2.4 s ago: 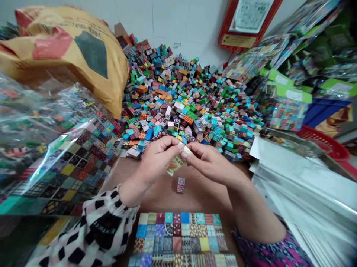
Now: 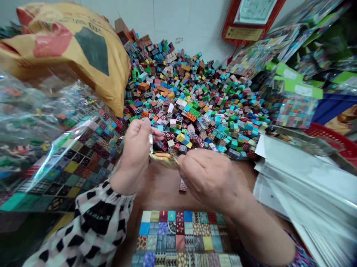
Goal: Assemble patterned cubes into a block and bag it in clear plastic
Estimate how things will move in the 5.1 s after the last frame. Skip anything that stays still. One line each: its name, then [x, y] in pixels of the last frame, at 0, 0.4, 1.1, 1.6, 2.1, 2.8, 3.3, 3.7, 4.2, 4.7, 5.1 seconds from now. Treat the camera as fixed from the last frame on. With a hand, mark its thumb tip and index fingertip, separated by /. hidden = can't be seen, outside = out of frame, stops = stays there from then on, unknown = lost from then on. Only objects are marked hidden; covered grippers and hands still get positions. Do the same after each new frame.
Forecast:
yellow snack packet: [163, 160] [182, 143] [179, 146] [179, 149] [179, 152] [177, 153] [178, 151] [178, 150] stops
golden biscuit: [162, 155] [182, 137] [181, 146] [181, 149] [181, 152] [182, 152] [182, 153] [182, 153] [182, 152] [186, 149] [185, 152]
torn foil wrapper strip: [151, 143] [166, 151] [170, 162] hidden hidden hidden hidden hidden [168, 162] stops
left hand: [148, 115]/[149, 127] [166, 129]/[177, 137] [174, 136]/[181, 139] [176, 142]/[183, 143] [175, 141]/[182, 145] [175, 142]/[182, 146] [176, 142]/[182, 146] [177, 140]/[181, 145] [176, 138]/[181, 142] stops
right hand: [180, 164]/[181, 179] [206, 144]/[195, 148] [196, 142]/[192, 145] [197, 144]/[192, 146] [197, 148]/[189, 149] [190, 156]/[188, 154] [196, 152]/[190, 154] [193, 153]/[189, 153] [193, 152]/[189, 153] [190, 152]/[185, 145] [191, 155]/[186, 149]

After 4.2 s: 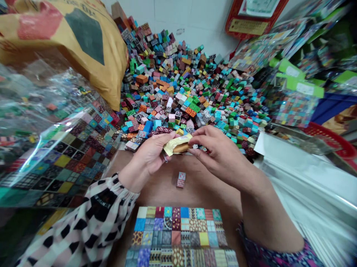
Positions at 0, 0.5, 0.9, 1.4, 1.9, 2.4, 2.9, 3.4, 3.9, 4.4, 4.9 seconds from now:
yellow snack packet: [177, 144] [177, 143] [178, 144] [178, 145] [179, 143] [189, 139] [187, 138] [189, 137] [184, 138] [184, 141] [184, 141]
golden biscuit: [181, 148] [185, 145] [184, 148] [181, 146] [180, 141] [194, 131] [194, 132] [192, 126] [185, 134] [186, 138] [188, 140]
left hand: [175, 134]/[180, 138] [176, 135]/[181, 137] [176, 133]/[180, 136] [175, 136]/[180, 138] [174, 133]/[179, 137] [182, 133]/[181, 138] [182, 133]/[176, 138] [185, 137]/[180, 138] [184, 132]/[180, 135] [185, 136]/[182, 134] [186, 137]/[181, 131]
right hand: [192, 149]/[188, 150] [189, 148]/[184, 141] [190, 151]/[185, 145] [192, 149]/[188, 148] [190, 147]/[188, 146] [199, 134]/[197, 142] [204, 130]/[201, 141] [203, 127]/[202, 139] [190, 138]/[188, 138] [189, 140]/[189, 145] [194, 141]/[191, 145]

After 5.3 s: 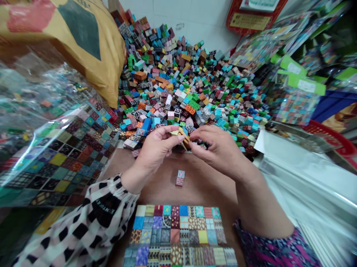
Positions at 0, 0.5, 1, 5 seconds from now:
yellow snack packet: [182, 138] [181, 138] [180, 141] [170, 156]
left hand: [186, 137]/[179, 129] [186, 138]/[181, 130] [181, 133]/[176, 132] [174, 132]/[188, 143]
right hand: [189, 143]/[188, 145] [190, 143]/[189, 145] [197, 136]/[194, 141] unknown

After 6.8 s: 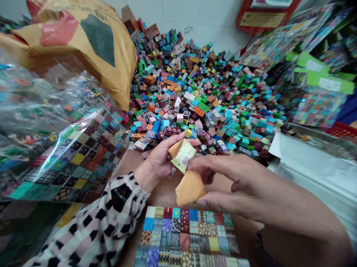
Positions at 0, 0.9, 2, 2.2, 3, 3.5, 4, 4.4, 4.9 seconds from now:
yellow snack packet: [183, 156] [197, 155] [195, 142] [197, 141] [198, 155] [185, 184] [178, 185] stops
golden biscuit: [190, 188] [220, 122] [201, 130] [203, 128] [204, 127] [205, 127] [203, 127] [202, 134] [197, 136]
left hand: [186, 133]/[197, 142] [189, 137]/[198, 142] [188, 134]/[194, 141] [191, 136]/[192, 145] [189, 141]/[184, 152] [192, 167]/[185, 173] [193, 163]/[194, 166] [191, 138]/[189, 140] [195, 140]/[185, 146]
right hand: [195, 200]/[186, 178] [216, 134]/[221, 127] [200, 136]/[204, 138] [201, 134]/[206, 136] [202, 132]/[208, 135] [202, 131]/[208, 135] [200, 133]/[207, 136] [198, 140]/[206, 137] [195, 142]/[201, 132]

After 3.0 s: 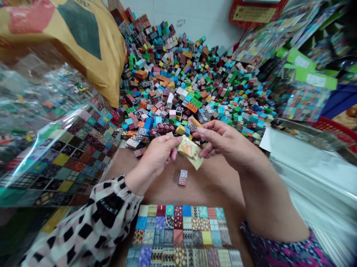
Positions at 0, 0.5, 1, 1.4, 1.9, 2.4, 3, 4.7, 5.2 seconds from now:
yellow snack packet: [190, 151] [179, 181] [171, 183] stops
golden biscuit: [196, 123] [196, 123] [194, 123] [194, 130] [189, 132] [172, 115] [168, 112] hidden hidden
torn foil wrapper strip: hidden hidden hidden hidden [164, 164] [167, 155] [169, 157] hidden outside
left hand: [182, 138]/[176, 149] [185, 164]/[178, 170] [186, 160]/[187, 163] [183, 134]/[182, 137] [187, 136]/[177, 143] [169, 120]/[164, 132] [164, 119]/[163, 129] unknown
right hand: [193, 128]/[200, 131] [193, 127]/[200, 131] [191, 129]/[199, 132] [190, 136]/[198, 133] [187, 138]/[194, 128] [177, 148]/[186, 149] [170, 163]/[181, 172] outside outside

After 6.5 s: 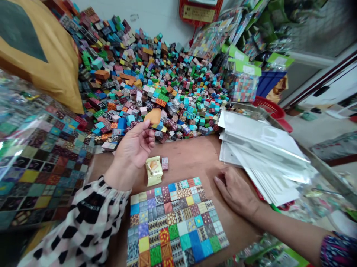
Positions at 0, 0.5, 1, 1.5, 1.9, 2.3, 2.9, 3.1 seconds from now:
golden biscuit: [153, 117] [148, 113] [152, 115] [151, 114] [153, 114] [158, 97] [151, 88] [143, 85]
left hand: [148, 123]/[149, 124] [145, 119]/[144, 121] [150, 120]/[148, 124] [149, 118]/[144, 124] [151, 115]/[145, 125] [149, 104]/[147, 114] [137, 98]/[143, 110] [129, 97]/[134, 109]
right hand: [216, 178]/[220, 179] [215, 178]/[220, 180] [216, 178]/[221, 180] [216, 178]/[221, 180] [216, 179]/[221, 180] [217, 178]/[222, 180] [219, 178]/[221, 178] [214, 169]/[216, 172]

